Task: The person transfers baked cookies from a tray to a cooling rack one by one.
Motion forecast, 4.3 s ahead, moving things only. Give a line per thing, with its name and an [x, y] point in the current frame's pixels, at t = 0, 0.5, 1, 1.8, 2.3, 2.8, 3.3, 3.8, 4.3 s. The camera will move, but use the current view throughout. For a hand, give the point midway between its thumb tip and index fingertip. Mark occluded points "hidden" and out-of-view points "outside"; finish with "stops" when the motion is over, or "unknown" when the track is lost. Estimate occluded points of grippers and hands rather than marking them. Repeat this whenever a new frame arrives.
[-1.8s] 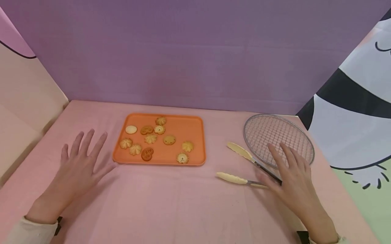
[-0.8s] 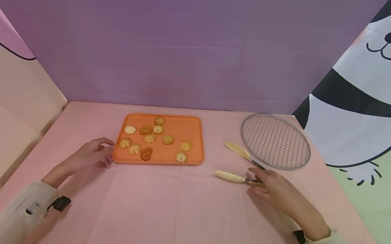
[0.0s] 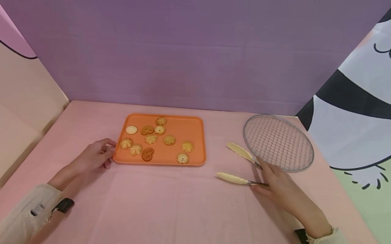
metal tongs with cream tips: [254, 173] [253, 173] [252, 177] [238, 158] [220, 151] [215, 148] [213, 148] [214, 149] [221, 149]
right hand: [260, 171] [259, 172] [254, 174] [243, 156] [227, 150] [222, 148] [220, 149] [221, 149] [226, 150]

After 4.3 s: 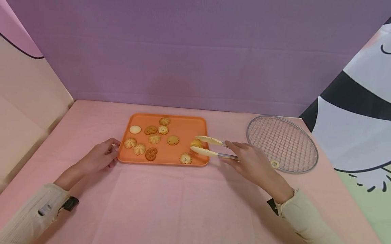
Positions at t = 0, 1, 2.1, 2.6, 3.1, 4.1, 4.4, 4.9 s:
metal tongs with cream tips: [224, 150] [250, 144] [272, 135] [276, 136] [277, 137] [271, 132] [263, 131] [247, 137]
golden flower-shaped cookie: [196, 144] [224, 133] [249, 121] [255, 123] [256, 125] stops
right hand: [229, 150] [255, 145] [275, 136] [279, 137] [280, 138] [275, 134] [267, 134] [253, 139]

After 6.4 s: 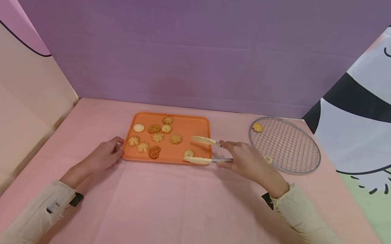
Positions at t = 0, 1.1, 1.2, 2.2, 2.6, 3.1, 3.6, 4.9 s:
metal tongs with cream tips: [218, 152] [215, 152] [215, 152] [221, 151] [226, 149] [234, 147] [245, 144] [277, 134]
pale ring cookie with dark specks: [189, 155] [189, 151] [189, 150] [195, 146] [200, 144] [206, 141] [217, 135] [252, 121]
right hand: [226, 152] [222, 153] [222, 153] [227, 151] [232, 150] [240, 149] [250, 146] [281, 135]

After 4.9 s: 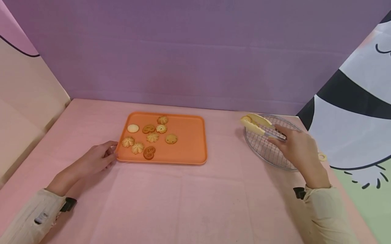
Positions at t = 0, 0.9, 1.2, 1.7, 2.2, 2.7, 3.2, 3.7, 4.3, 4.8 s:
metal tongs with cream tips: [272, 131] [285, 132] [286, 133] [285, 134] [286, 134] [278, 129] [268, 128] [250, 136] [229, 141] [215, 143]
pale ring cookie with dark specks: [247, 119] [265, 120] [267, 122] [267, 124] stops
right hand: [276, 133] [288, 133] [289, 135] [289, 136] [289, 135] [282, 130] [273, 130] [256, 136] [236, 142] [222, 144]

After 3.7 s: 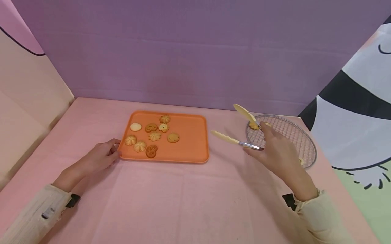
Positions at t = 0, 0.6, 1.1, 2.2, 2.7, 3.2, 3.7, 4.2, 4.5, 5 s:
metal tongs with cream tips: [252, 136] [230, 140] [217, 142] [200, 142] [197, 143] [197, 143] [200, 144] [206, 146] [212, 147] [225, 147]
round chocolate chip cookie: [173, 138] [173, 138] [173, 138] [173, 138] [173, 138] [173, 137] [174, 136] [178, 137] [185, 138] [198, 136]
right hand: [258, 136] [238, 141] [224, 143] [208, 143] [205, 146] [204, 145] [207, 146] [213, 147] [219, 149] [231, 149]

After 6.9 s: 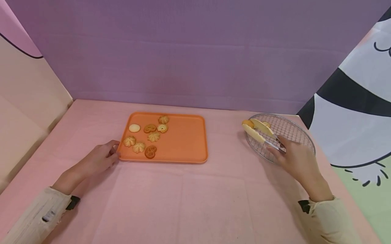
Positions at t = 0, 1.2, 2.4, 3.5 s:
metal tongs with cream tips: [271, 140] [296, 142] [300, 146] [298, 143]
round chocolate chip cookie: [248, 124] [275, 127] [280, 132] hidden
right hand: [277, 143] [299, 144] [304, 151] [301, 145]

